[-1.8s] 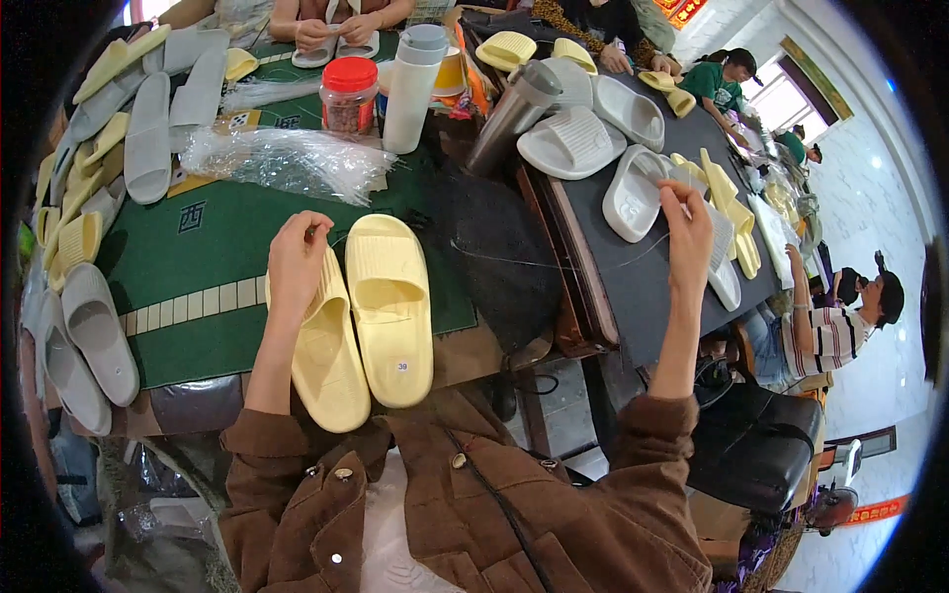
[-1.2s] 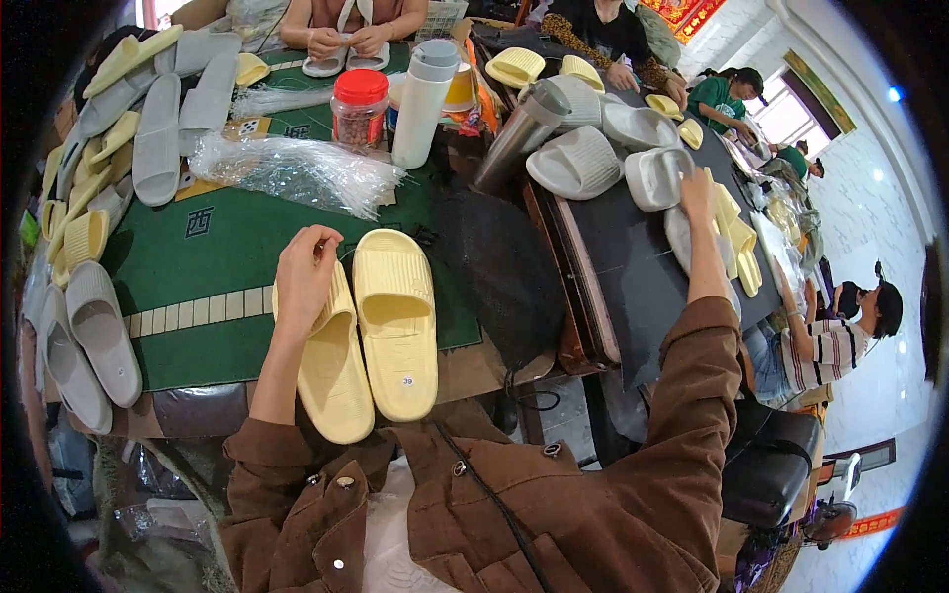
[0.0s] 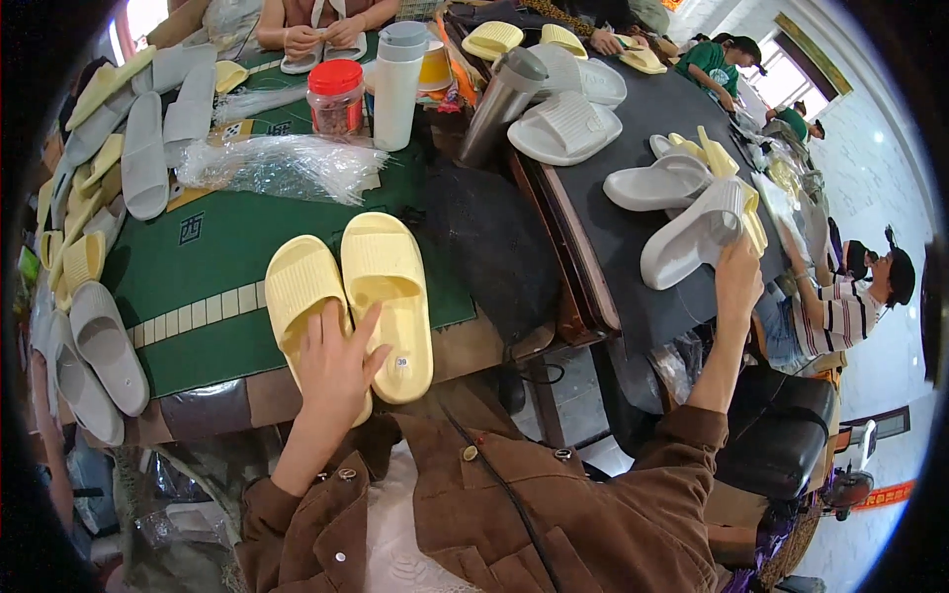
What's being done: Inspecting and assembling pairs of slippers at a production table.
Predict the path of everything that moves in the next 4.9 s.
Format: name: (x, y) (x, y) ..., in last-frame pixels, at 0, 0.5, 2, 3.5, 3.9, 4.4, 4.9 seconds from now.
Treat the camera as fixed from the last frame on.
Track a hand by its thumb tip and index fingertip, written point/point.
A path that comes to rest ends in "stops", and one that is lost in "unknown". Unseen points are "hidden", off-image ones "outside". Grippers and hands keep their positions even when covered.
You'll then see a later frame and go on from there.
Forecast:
yellow slipper: (311, 314) (309, 319) (52, 319) (36, 349) stops
yellow slipper: (387, 305) (387, 303) (88, 258) (60, 306) stops
light grey slipper: (695, 234) (678, 234) (680, 222) (300, 299) (298, 299) (316, 307) (327, 309)
light grey slipper: (657, 184) (657, 184) (648, 172) (368, 285) (343, 300) (374, 300) (374, 300)
left hand: (375, 352)/(369, 305) (374, 334)/(354, 297) (73, 282)/(66, 270) (242, 318)/(226, 284) (303, 329)/(276, 285) (328, 346)/(306, 302) (346, 348)/(320, 304)
right hand: (727, 245)/(745, 232) (692, 199)/(709, 185) (669, 178)/(682, 185) (332, 295)/(328, 259) (376, 276)/(345, 253) (513, 25)/outside (372, 162)/(360, 163)

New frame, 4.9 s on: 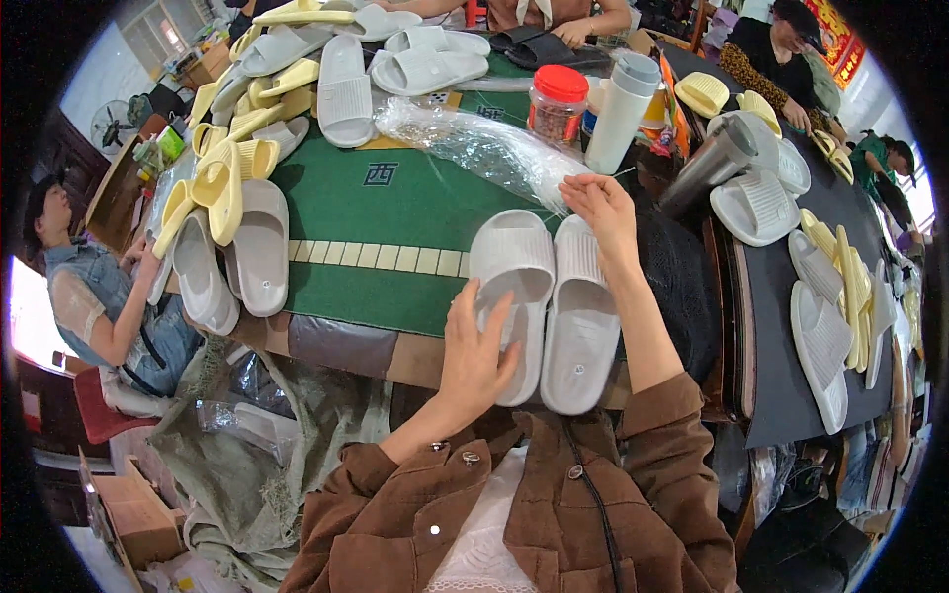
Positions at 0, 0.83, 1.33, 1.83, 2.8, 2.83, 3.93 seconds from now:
thin clear plastic tie: hidden (566, 180) (531, 252) (615, 319) (549, 303) (549, 300) hidden
left hand: (513, 343)/(508, 294) (503, 338)/(504, 289) (523, 300)/(520, 235) (466, 314)/(475, 302) (501, 350)/(514, 301) (502, 348)/(515, 293) (564, 303)/(536, 283)
right hand: (591, 181)/(578, 178) (577, 178)/(566, 179) (552, 274)/(531, 260) (717, 323)/(677, 304) (585, 328)/(590, 308) (583, 323)/(589, 300) (573, 296)/(576, 290)

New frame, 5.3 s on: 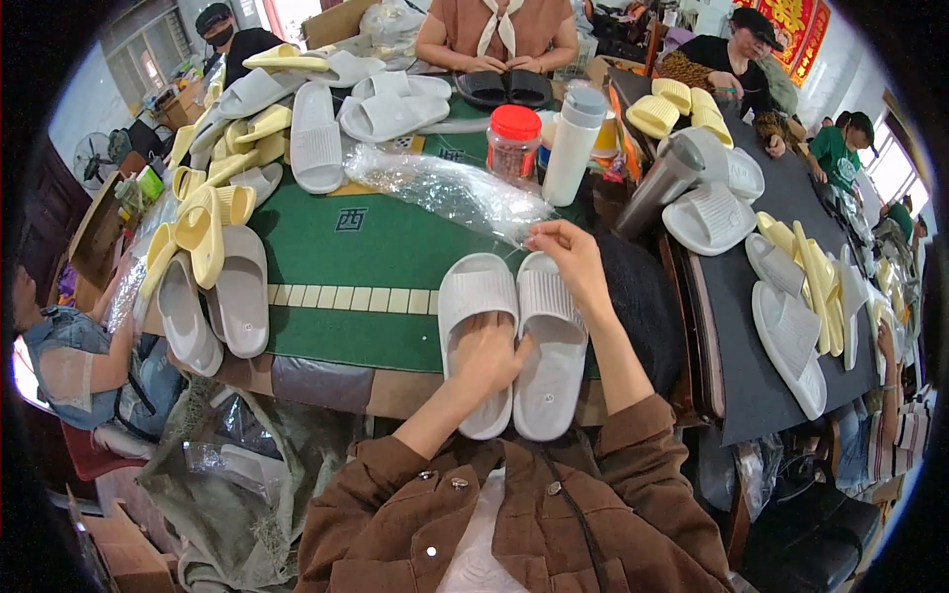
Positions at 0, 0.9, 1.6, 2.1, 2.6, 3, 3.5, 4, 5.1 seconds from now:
thin clear plastic tie: (519, 248) (487, 254) (497, 233) (498, 235) (495, 239) (498, 241) (501, 240) (506, 240) (583, 243)
left hand: (529, 337)/(503, 332) (527, 336)/(499, 324) (485, 243)/(485, 232) (490, 239)/(491, 241) (492, 240)/(492, 243) (494, 244)/(494, 239) (496, 244)/(496, 235) (496, 247)/(495, 245) (492, 252)/(495, 246)
right hand: (538, 239)/(532, 232) (491, 251)/(485, 249) (510, 230)/(505, 222) (505, 236)/(500, 230) (502, 241)/(495, 232) (505, 241)/(501, 235) (502, 239)/(506, 242) (510, 232)/(514, 232) (737, 211)/(692, 183)

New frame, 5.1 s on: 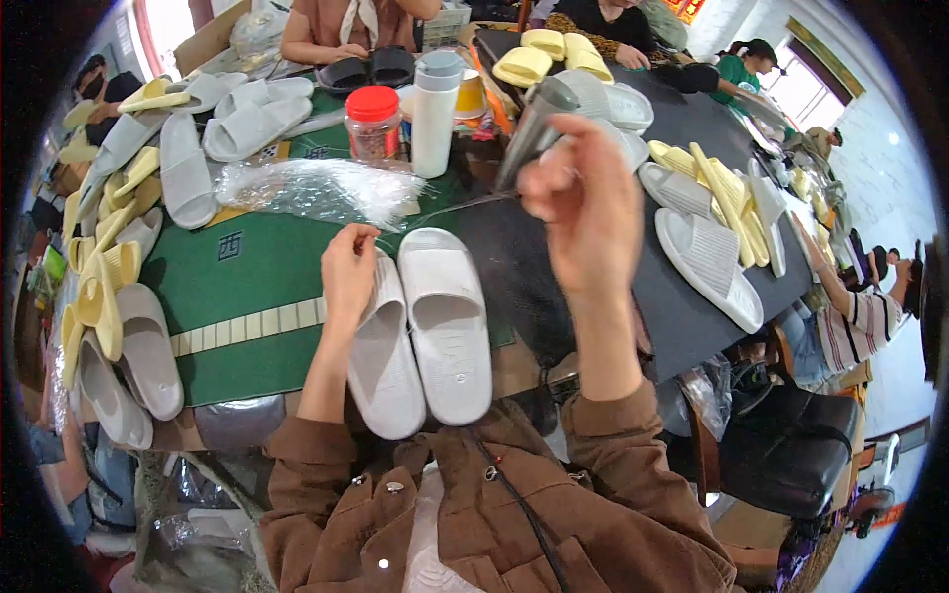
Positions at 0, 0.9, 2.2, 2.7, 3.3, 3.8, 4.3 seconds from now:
light grey slipper: (381, 345) (381, 345) (371, 332) (353, 333) (108, 249) stops
light grey slipper: (446, 325) (446, 325) (441, 323) (434, 322) (145, 201) (148, 226) (148, 226)
light grey ribbed slipper: (707, 264) (686, 263) (664, 294) (662, 304) (659, 305) (560, 341) (339, 338)
light grey ribbed slipper: (676, 191) (676, 191) (654, 229) (658, 237) (655, 240) (579, 248) (410, 290)
thin clear plastic tie: (449, 209) (382, 240) hidden hidden hidden hidden hidden
left hand: (367, 241)/(370, 234) (369, 239)/(372, 237) (427, 378)/(418, 339) (419, 336)/(406, 309) (160, 214)/(137, 200) (271, 314)/(253, 275) (283, 336)/(254, 292)
right hand: (608, 135)/(549, 117) (724, 247)/(719, 207) (695, 271)/(691, 251) (683, 298)/(691, 263) (682, 300)/(687, 269) (607, 323)/(604, 286) (389, 321)/(389, 292)

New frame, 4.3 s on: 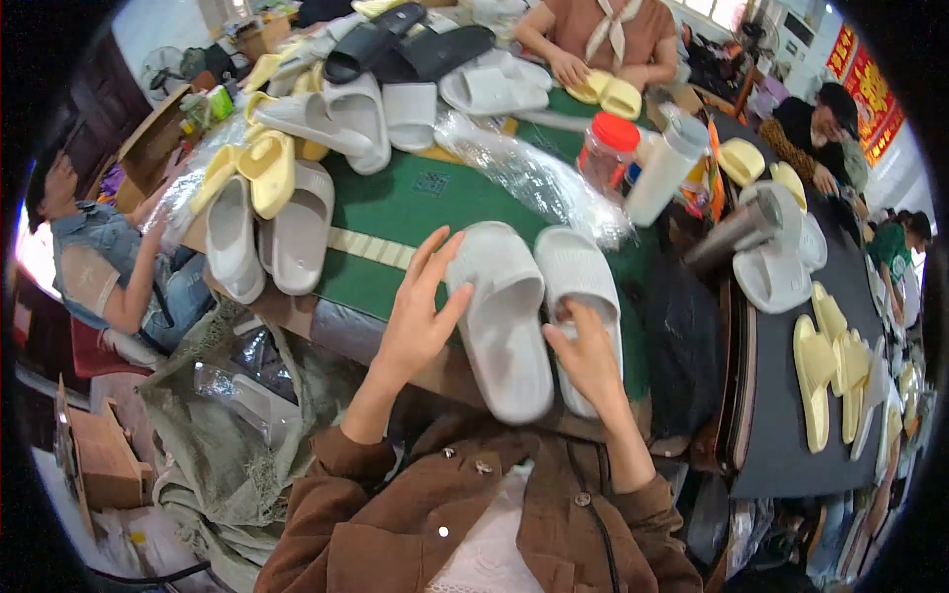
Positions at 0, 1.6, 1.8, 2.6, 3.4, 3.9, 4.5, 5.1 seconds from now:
light grey ribbed slipper: (501, 319) (520, 334) (520, 334) (504, 333) stops
light grey ribbed slipper: (581, 311) (594, 359) (594, 359) (587, 351) (578, 343) (585, 342) stops
thin clear plastic tie: hidden (641, 368) (623, 365) hidden hidden hidden (544, 240) (523, 242)
left hand: (463, 290)/(458, 238) (535, 350)/(555, 339) (499, 340)/(515, 330) (557, 358)/(529, 303) (569, 350)/(531, 329) (568, 341)/(535, 335) stops
right hand: (555, 328)/(566, 304) (758, 366)/(752, 331) (760, 358)/(755, 328) (576, 357)/(579, 336) (560, 309)/(561, 289) (570, 346)/(573, 327) (555, 242)/(552, 232) (522, 244)/(535, 242)

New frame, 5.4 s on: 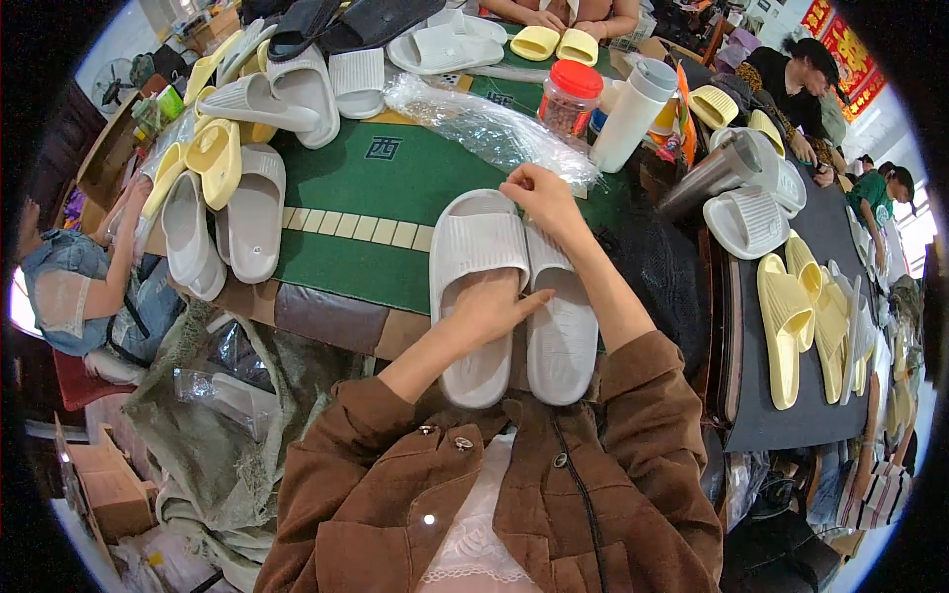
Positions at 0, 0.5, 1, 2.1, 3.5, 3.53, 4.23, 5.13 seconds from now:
yellow ribbed slipper: (783, 326) (783, 326) (783, 326) (783, 326) (783, 326) (783, 326) (771, 323) (769, 365)
yellow ribbed slipper: (804, 277) (804, 277) (804, 277) (804, 277) (804, 277) (804, 277) (804, 277) (799, 302)
thin clear plastic tie: (501, 187) (515, 182) (526, 182) (523, 179) (571, 198) (583, 206) (525, 200) (524, 200)
left hand: (544, 301)/(509, 281) (505, 218)/(509, 197) (525, 185)/(523, 182) (526, 193)/(524, 188) (503, 190)/(510, 186) (501, 190)/(508, 187) (510, 196)/(515, 194) (511, 197)/(518, 197)
right hand: (504, 189)/(510, 190) (524, 185)/(521, 185) (535, 182)/(528, 179) (533, 189)/(525, 173) (678, 234)/(641, 211) (699, 257)/(661, 231) (794, 314)/(805, 298) (800, 342)/(801, 328)

